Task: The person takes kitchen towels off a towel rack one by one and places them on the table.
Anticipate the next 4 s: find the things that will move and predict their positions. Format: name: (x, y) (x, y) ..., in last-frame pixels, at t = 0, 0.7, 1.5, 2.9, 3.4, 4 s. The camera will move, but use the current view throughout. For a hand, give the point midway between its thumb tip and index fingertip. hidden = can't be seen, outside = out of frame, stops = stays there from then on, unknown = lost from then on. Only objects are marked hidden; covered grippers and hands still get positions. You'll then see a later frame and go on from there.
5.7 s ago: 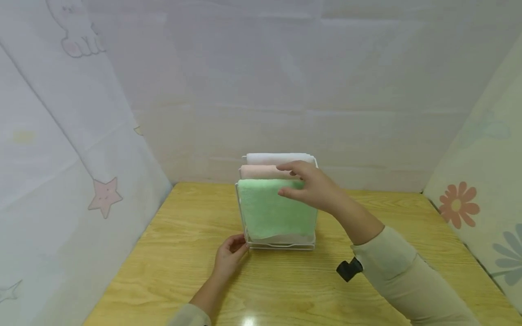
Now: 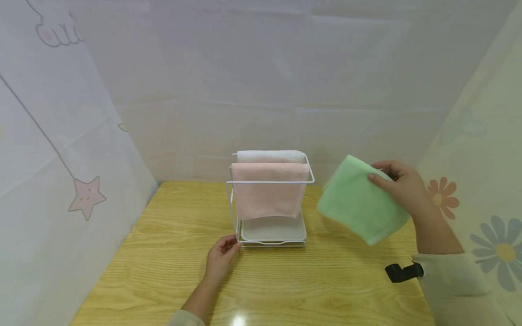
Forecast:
green towel: (363, 200) (353, 228) (354, 237) (356, 247) stops
right hand: (363, 172) (350, 201) (353, 207) (367, 225) (363, 225) (340, 234)

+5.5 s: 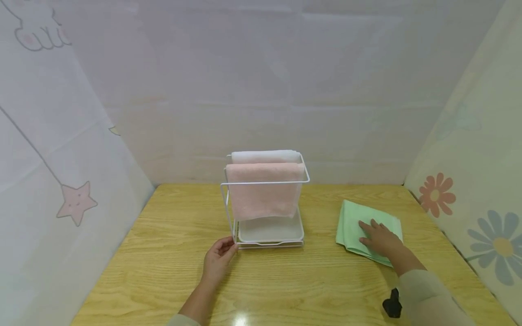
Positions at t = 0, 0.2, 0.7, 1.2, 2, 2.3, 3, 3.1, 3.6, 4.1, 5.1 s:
green towel: (369, 231) (369, 231) (371, 233) (377, 224) (383, 212) (384, 212) (389, 208) stops
right hand: (353, 232) (351, 229) (328, 241) (336, 239) (354, 230) (354, 229) (363, 225) (363, 225) (353, 204) (336, 173) (282, 150)

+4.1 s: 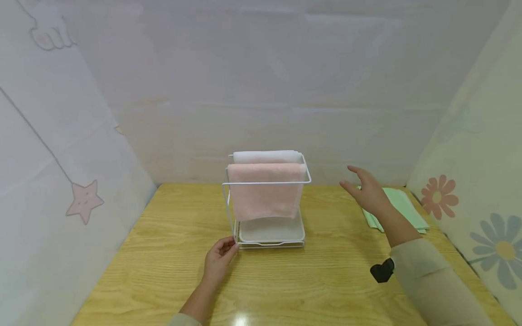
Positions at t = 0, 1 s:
right hand: (338, 173) (283, 150)

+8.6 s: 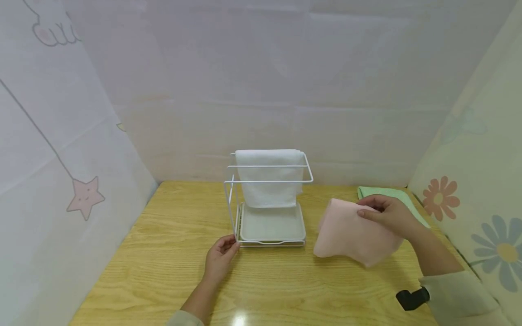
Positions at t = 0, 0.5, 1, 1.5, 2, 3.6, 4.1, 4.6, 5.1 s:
pink towel: (359, 232) (353, 247) (348, 244) (342, 250) (340, 252) (342, 247) (341, 237) stops
right hand: (352, 209) (343, 224) (335, 213) (335, 219) (335, 223) (325, 236) (323, 231) (323, 229) (318, 237)

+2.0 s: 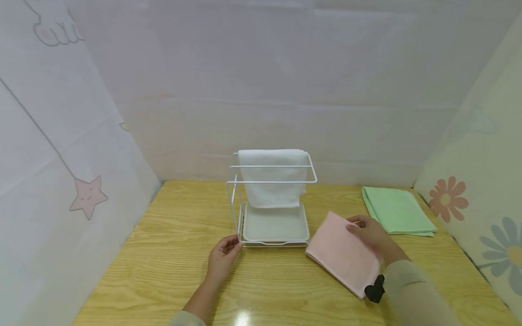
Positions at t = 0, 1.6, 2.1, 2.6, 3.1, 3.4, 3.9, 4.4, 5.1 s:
pink towel: (344, 254) (346, 248) (346, 238) (346, 236) (345, 236) (343, 228) (340, 219) (341, 218) (341, 206)
right hand: (339, 224) (329, 237) (326, 232) (327, 230) (321, 238) (322, 232) (322, 223) (318, 230) (319, 218)

